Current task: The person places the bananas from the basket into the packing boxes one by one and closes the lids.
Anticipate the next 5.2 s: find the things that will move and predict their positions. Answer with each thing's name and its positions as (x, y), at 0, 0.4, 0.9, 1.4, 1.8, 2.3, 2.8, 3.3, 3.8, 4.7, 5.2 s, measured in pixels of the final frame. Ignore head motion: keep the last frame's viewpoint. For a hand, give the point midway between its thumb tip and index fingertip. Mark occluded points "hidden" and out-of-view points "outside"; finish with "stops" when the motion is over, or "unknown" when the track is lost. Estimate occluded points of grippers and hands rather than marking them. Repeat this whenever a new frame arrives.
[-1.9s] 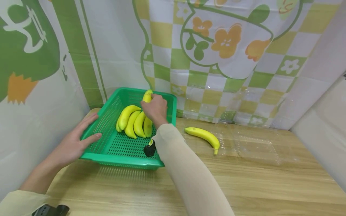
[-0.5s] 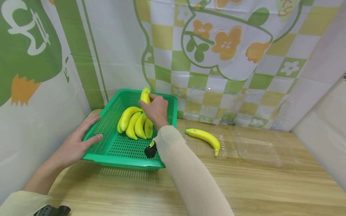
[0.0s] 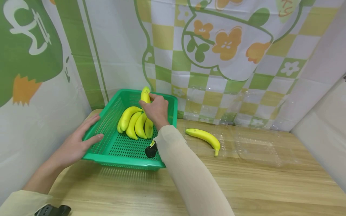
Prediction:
yellow banana: (145, 98) (145, 97) (144, 96) (148, 93) (152, 90) (164, 90) (176, 95) (188, 101) (198, 110) (200, 129) (198, 138)
right hand: (141, 97) (141, 97) (141, 94) (143, 92) (146, 89) (158, 88) (169, 92) (180, 98) (191, 108) (193, 127) (192, 135)

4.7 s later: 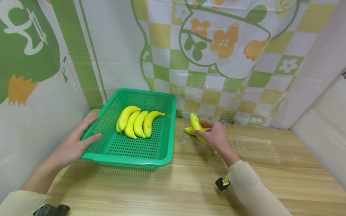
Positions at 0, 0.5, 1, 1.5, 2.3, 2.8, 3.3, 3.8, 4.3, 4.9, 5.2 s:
yellow banana: (197, 128) (196, 136) (194, 137) (193, 139) (195, 142) stops
right hand: (191, 125) (190, 134) (190, 136) (190, 137) (190, 121) (184, 113) (181, 107) (172, 101) (164, 95) (154, 88) (149, 86)

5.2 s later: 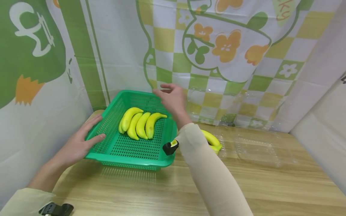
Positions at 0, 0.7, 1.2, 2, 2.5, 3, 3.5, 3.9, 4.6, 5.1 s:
yellow banana: (151, 122) (151, 122) (151, 122) (151, 122) (151, 122) (148, 129) (148, 128) (148, 118) (149, 107) (151, 100)
right hand: (152, 88) (147, 90) (147, 96) (149, 108) (147, 117) (148, 122) (148, 122) (148, 118) (146, 110) (145, 105)

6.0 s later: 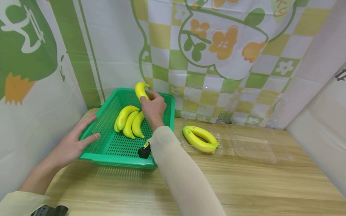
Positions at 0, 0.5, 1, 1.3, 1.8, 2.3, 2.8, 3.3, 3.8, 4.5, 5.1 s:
yellow banana: (142, 94) (142, 94) (141, 93) (141, 94) (142, 94) (143, 94) (142, 93) (149, 92) (156, 92) (171, 94) (190, 100)
right hand: (141, 94) (141, 94) (141, 93) (140, 93) (139, 93) (140, 94) (140, 92) (147, 89) (155, 90) (170, 92) (188, 99)

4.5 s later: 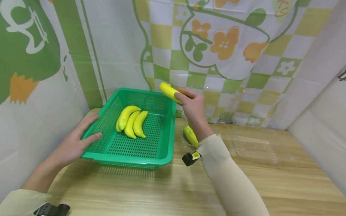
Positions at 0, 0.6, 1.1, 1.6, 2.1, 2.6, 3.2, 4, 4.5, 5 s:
yellow banana: (172, 94) (191, 101) (198, 106) (198, 104) (196, 101) (198, 104) (205, 117) (205, 133) (202, 137) (202, 138)
right hand: (171, 92) (189, 99) (198, 105) (198, 104) (196, 101) (198, 104) (204, 115) (202, 130) (200, 136) (203, 133)

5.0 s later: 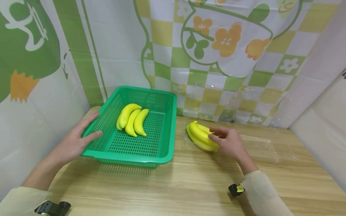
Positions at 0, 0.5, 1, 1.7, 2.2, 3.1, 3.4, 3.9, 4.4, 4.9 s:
left hand: (98, 119) (98, 120) (98, 120) (106, 114) (142, 97) (184, 85) (190, 83) (194, 83) (191, 87) (194, 99)
right hand: (204, 131) (210, 125) (213, 123) (220, 119) (227, 111) (235, 101) (236, 99) (237, 97) (237, 99) (233, 112)

